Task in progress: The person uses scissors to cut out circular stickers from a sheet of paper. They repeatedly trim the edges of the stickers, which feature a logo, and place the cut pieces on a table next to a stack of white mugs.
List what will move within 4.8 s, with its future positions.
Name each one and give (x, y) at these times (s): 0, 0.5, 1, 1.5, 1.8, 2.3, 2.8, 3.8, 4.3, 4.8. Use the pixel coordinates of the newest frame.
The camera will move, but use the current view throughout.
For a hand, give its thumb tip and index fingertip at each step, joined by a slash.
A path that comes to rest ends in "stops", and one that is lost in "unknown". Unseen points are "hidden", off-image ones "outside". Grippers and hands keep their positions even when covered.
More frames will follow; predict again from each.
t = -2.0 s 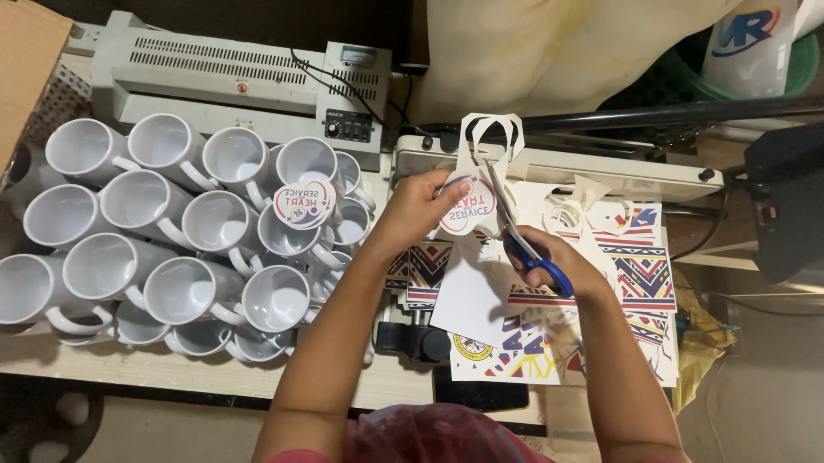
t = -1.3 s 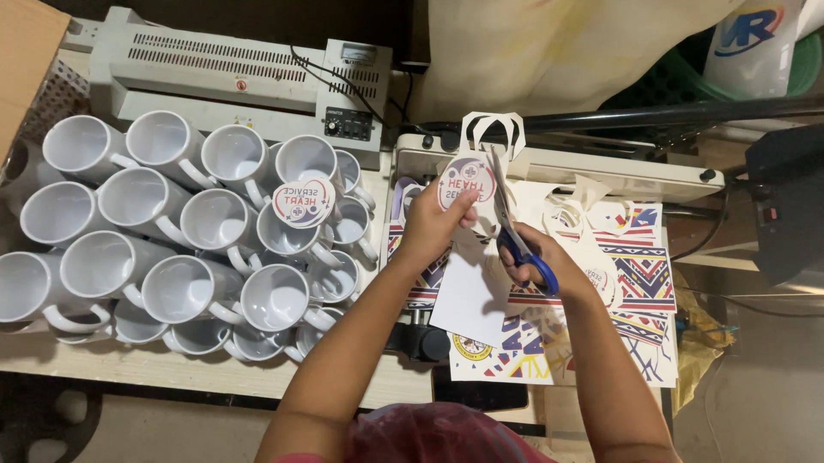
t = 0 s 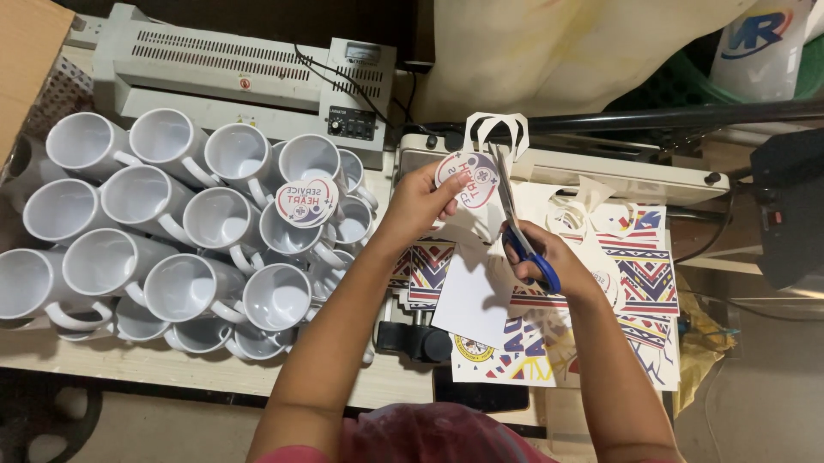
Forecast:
blue-handled scissors: (514, 225) (516, 226) (515, 225) (514, 226) (510, 230) (491, 167) (342, 151) (570, 191) (574, 191) (579, 192)
round Service Heart sticker: (467, 180) (469, 186) (469, 176) (471, 181) (470, 180) (429, 210) (306, 199) (321, 197) stops
Service Heart sticker paper: hidden hidden hidden hidden hidden hidden (463, 220) (507, 212) (510, 219) (498, 230)
left hand: (465, 177)/(468, 186) (470, 182)/(471, 189) (465, 182)/(469, 168) (466, 187)/(469, 184) (460, 186)/(465, 187) (413, 205)/(429, 188) (298, 186)/(297, 174) (481, 218)/(480, 203) (490, 210)/(489, 200) (494, 213)/(495, 210)
right hand: (514, 274)/(499, 230) (531, 277)/(498, 231) (517, 274)/(499, 230) (528, 278)/(497, 230) (513, 276)/(495, 236) (452, 213)/(472, 170) (323, 180)/(339, 146) (536, 205)/(571, 186) (542, 201)/(568, 187) (549, 204)/(560, 188)

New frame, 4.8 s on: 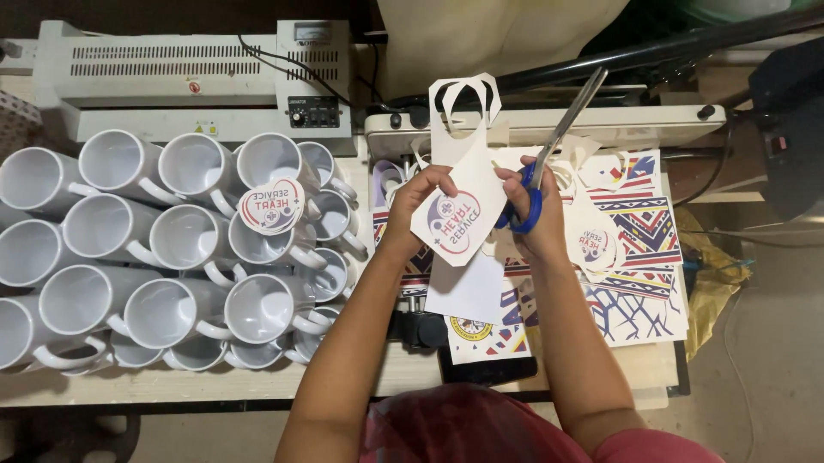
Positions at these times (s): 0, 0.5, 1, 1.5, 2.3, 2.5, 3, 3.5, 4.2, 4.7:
blue-handled scissors: (541, 162) (566, 140) (558, 140) (538, 155) (457, 242) (452, 227) (454, 226) (460, 219) (475, 207) (481, 196)
Service Heart sticker paper: (458, 217) (458, 219) (476, 186) (502, 199) (391, 119) (402, 118) (414, 126) (430, 131) (450, 138) (455, 138)
left hand: (453, 199)/(452, 196) (423, 185)/(441, 178) (419, 179)/(419, 176) (405, 172)/(389, 152) (375, 155)/(376, 149) (390, 157)/(387, 156) (396, 160)/(396, 157) (412, 165)/(408, 166) (428, 168)/(427, 161) (430, 165)/(429, 153)
right hand: (509, 181)/(522, 159) (516, 170)/(544, 132) (520, 170)/(538, 132) (509, 197)/(515, 147) (479, 307)/(442, 245) (469, 286)/(432, 230) (469, 285)/(434, 230) (467, 270)/(438, 221) (473, 251)/(451, 210) (485, 247)/(463, 203)

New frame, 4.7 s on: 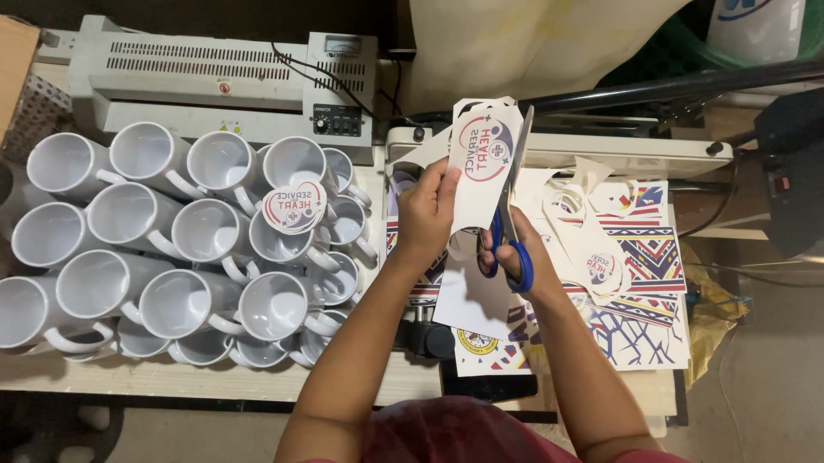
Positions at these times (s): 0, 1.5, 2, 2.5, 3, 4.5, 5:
blue-handled scissors: (503, 206) (536, 218) (541, 218) (536, 222) (504, 227) (522, 229) (530, 230)
Service Heart sticker paper: (484, 148) (482, 176) (486, 189) (477, 188) (466, 176) (476, 193) (478, 188)
left hand: (457, 172)/(457, 161) (448, 184)/(456, 175) (454, 193)/(464, 184) (414, 160)/(446, 175) (457, 181)/(465, 190) (469, 191)/(467, 209) (472, 179)/(477, 187)
right hand: (506, 254)/(484, 212) (542, 266)/(519, 218) (567, 270)/(528, 221) (544, 274)/(521, 227) (508, 277)/(488, 233) (538, 282)/(504, 233) (539, 283)/(517, 234)

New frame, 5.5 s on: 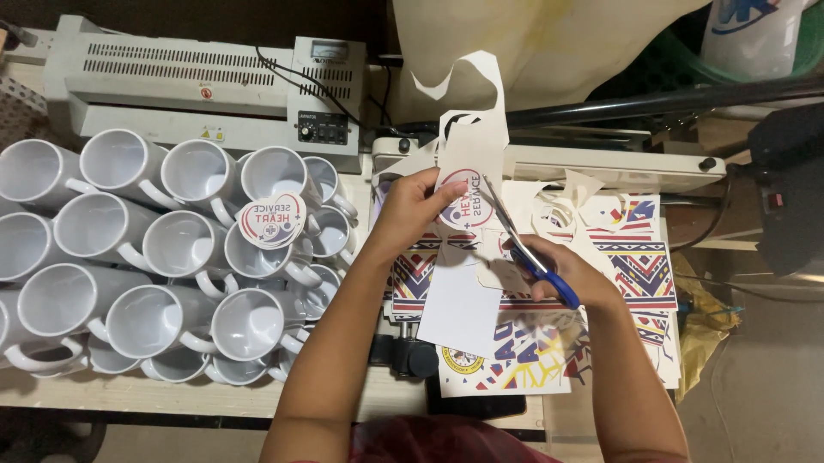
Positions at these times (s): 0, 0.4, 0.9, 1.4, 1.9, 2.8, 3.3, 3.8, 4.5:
blue-handled scissors: (519, 242) (518, 243) (497, 240) (496, 242) (511, 246) (505, 249) (497, 237) (494, 236) (498, 242)
Service Heart sticker paper: (465, 199) (466, 201) (471, 211) (473, 219) (469, 223) (454, 230) (457, 197) (452, 204) (450, 210)
left hand: (464, 187)/(462, 197) (464, 186)/(456, 201) (471, 195)/(459, 209) (474, 205)/(467, 216) (471, 199)/(469, 206) (462, 206)/(462, 207) (459, 197)/(461, 193) (456, 199)/(457, 196) (452, 201)/(457, 198)
right hand: (536, 299)/(504, 246) (532, 301)/(504, 249) (527, 293)/(477, 252) (524, 295)/(479, 256) (515, 304)/(497, 251) (524, 303)/(490, 252) (505, 285)/(482, 244) (510, 291)/(480, 241) (513, 295)/(481, 248)

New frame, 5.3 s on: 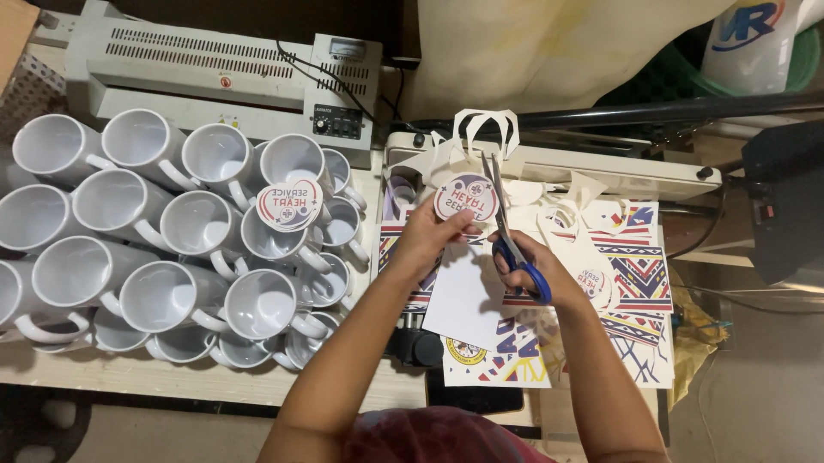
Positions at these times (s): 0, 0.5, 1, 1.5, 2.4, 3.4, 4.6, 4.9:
blue-handled scissors: (505, 234) (507, 204) (347, 166) (327, 161) (381, 158) (546, 232) (593, 216) (628, 204)
Service Heart sticker paper: (466, 199) (436, 212) (314, 205) (310, 202) stops
paper strip with two logos: hidden hidden hidden hidden hidden hidden (553, 200) (572, 216)
left hand: (469, 212)/(467, 199) (416, 218)/(419, 196) (292, 187)/(304, 169) (292, 184)/(304, 174) (292, 188)/(285, 173) (521, 252)/(520, 238) (536, 220)/(527, 207) (518, 189)/(521, 182)
right hand: (512, 281)/(489, 242) (490, 263)/(486, 206) (321, 200)/(335, 165) (312, 198)/(332, 160) (353, 192)/(382, 159) (533, 257)/(558, 223) (568, 237)/(596, 210) (596, 219)/(631, 189)

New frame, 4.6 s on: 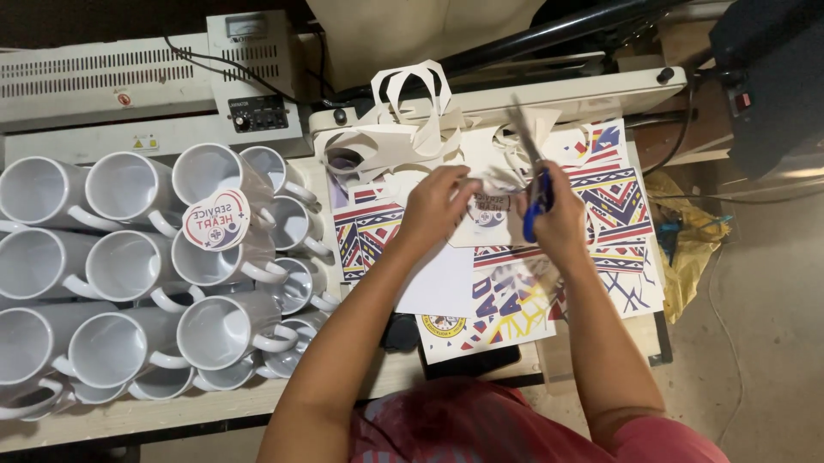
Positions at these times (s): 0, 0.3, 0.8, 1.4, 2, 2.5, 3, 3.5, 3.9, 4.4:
blue-handled scissors: (537, 170) (564, 153) (510, 158) (537, 135) (488, 169) (403, 222) (406, 221) (413, 226) (419, 215) (429, 218)
paper strip with two logos: (492, 161) (508, 177) (408, 162) (433, 154) (381, 89) (389, 84) (387, 86) (399, 100) (425, 125) (422, 147)
left hand: (477, 186)/(468, 173) (446, 159)/(452, 149) (380, 179)/(383, 166) (366, 190)/(360, 167) (343, 172)/(341, 171) (354, 176)/(352, 170) (353, 178)/(353, 170) (341, 174)/(349, 164) (362, 176)/(369, 163) (354, 175)/(365, 165)
right hand: (516, 197)/(539, 163) (535, 175)/(563, 136) (460, 192)/(499, 153) (492, 155)/(512, 134) (462, 215)/(471, 168) (413, 280)/(385, 224) (403, 273)/(392, 222) (402, 275)/(402, 223) (424, 273)/(407, 218) (421, 270)/(417, 218)

